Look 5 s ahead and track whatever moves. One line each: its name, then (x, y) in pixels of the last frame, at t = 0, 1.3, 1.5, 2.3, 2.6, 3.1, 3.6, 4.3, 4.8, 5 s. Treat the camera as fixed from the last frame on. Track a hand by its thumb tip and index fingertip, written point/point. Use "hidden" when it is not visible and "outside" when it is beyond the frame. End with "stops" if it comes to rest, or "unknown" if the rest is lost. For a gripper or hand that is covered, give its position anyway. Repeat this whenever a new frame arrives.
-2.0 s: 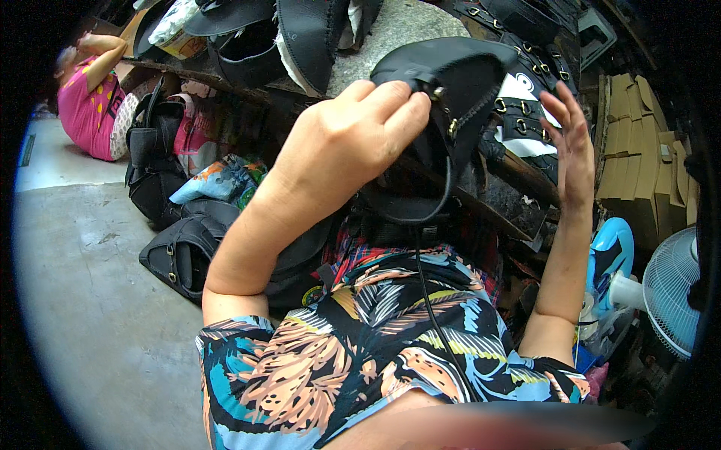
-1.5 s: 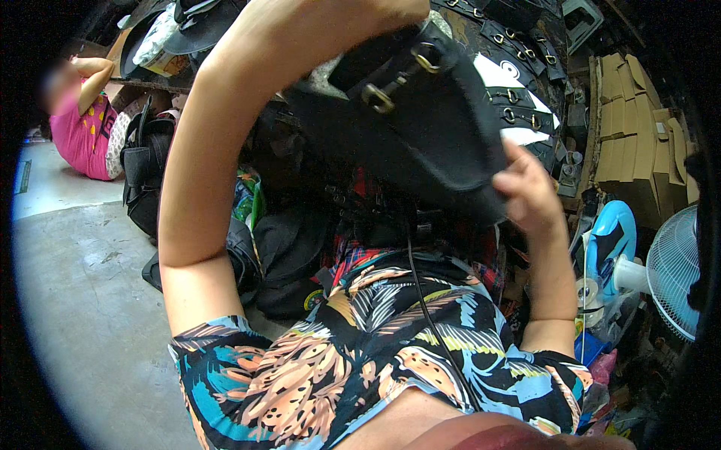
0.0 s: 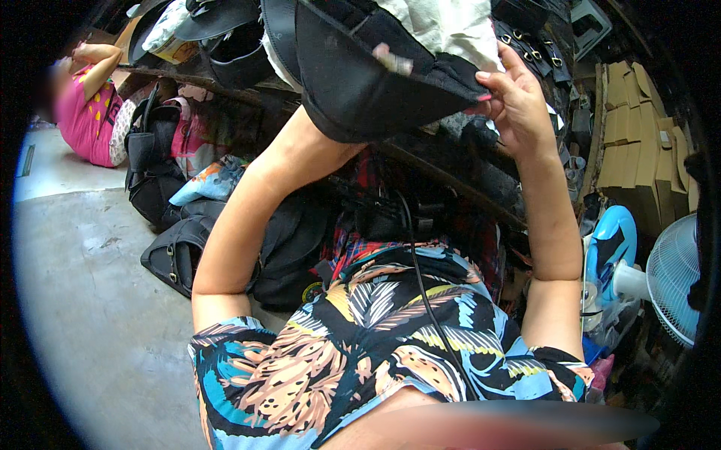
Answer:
black loafer upper with gold buckle: (383, 73) (389, 75) (385, 82) (387, 82) (393, 78) (386, 81) (391, 77) (379, 67) (474, 75) (458, 84)
cobbler's hammer: hidden (446, 107) (472, 65) (517, 62) (469, 81) (490, 70) (455, 77) (481, 123) hidden hidden
left hand: (365, 134)/(392, 100) (395, 73)/(361, 6) (398, 69)/(360, 7) (398, 55)/(363, 7) (409, 60)/(373, 4) (402, 49)/(369, 3) (411, 35)/(374, 0) (381, 24)/(370, 8) (454, 172)/(465, 95) (382, 93)/(361, 42)
right hand: (481, 72)/(475, 39) (470, 120)/(465, 89) (498, 111)/(495, 80) (516, 111)/(512, 79) (504, 115)/(504, 83) (504, 121)/(507, 86) (480, 103)/(478, 75) (507, 152)/(509, 127) (518, 77)/(498, 53) (521, 73)/(501, 44)

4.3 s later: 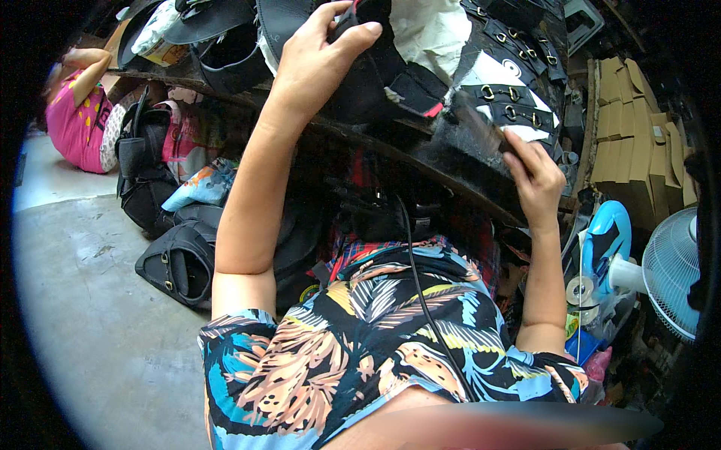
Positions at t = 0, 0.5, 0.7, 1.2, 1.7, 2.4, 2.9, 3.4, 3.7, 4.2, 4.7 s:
black loafer upper with gold buckle: (377, 67) (475, 77) (457, 84) (415, 124) (410, 126) (417, 104) (427, 108) (397, 120) (385, 128) (190, 250) (193, 259)
left hand: (380, 24)/(367, 7) (454, 173)/(467, 97) (384, 95)/(361, 42) (360, 91)/(368, 70) (356, 106)/(368, 74) (396, 130)/(363, 66) (373, 113)/(336, 55) (345, 104)/(338, 69) (327, 107)/(330, 73) (159, 252)/(154, 237) (167, 292)/(173, 285)
right hand: (504, 151)/(507, 126) (519, 79)/(497, 54) (520, 74)/(500, 44) (477, 117)/(463, 75) (473, 114)/(450, 69) (469, 96)/(454, 58) (489, 102)/(467, 56) (463, 103)/(442, 59) (452, 96)/(430, 50) (387, 101)/(371, 57) (400, 95)/(385, 61)

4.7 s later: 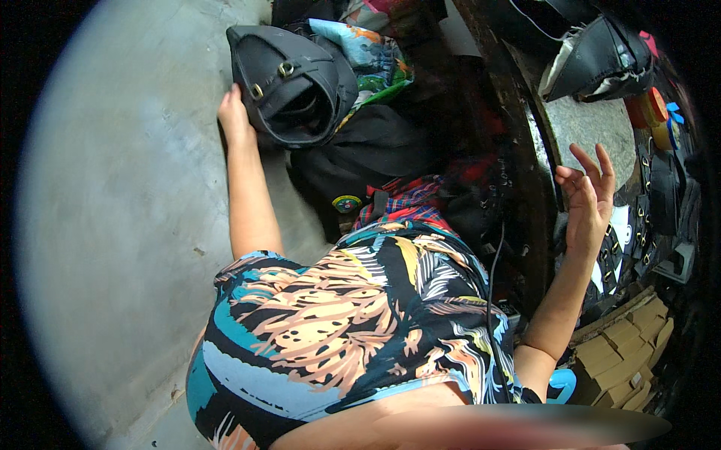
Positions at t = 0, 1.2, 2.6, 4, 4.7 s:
plain black shoe upper: hidden (690, 227) (624, 208) (596, 190) (611, 187)
left hand: (229, 83)/(240, 83) (451, 32)/(462, 5) (619, 128)/(623, 116) (619, 132)/(621, 127) (617, 150)/(620, 136)
right hand: (585, 177)/(596, 146) (651, 249)/(653, 231) (580, 243)/(595, 242) (606, 293)/(613, 288) (590, 319)/(602, 301)

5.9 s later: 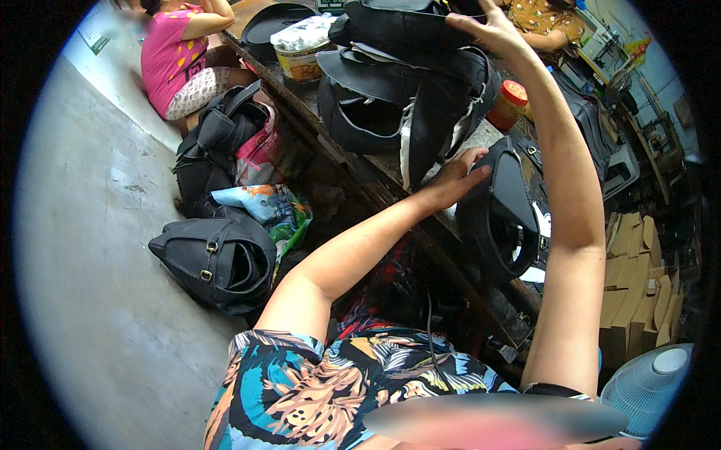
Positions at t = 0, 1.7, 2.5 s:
plain black shoe upper: (408, 25) (558, 168) (578, 150)
left hand: (490, 169)/(485, 149) (486, 178)/(485, 165) (488, 167)/(488, 155)
right hand: (454, 20)/outside (568, 187)/(581, 176) (441, 37)/(442, 2)

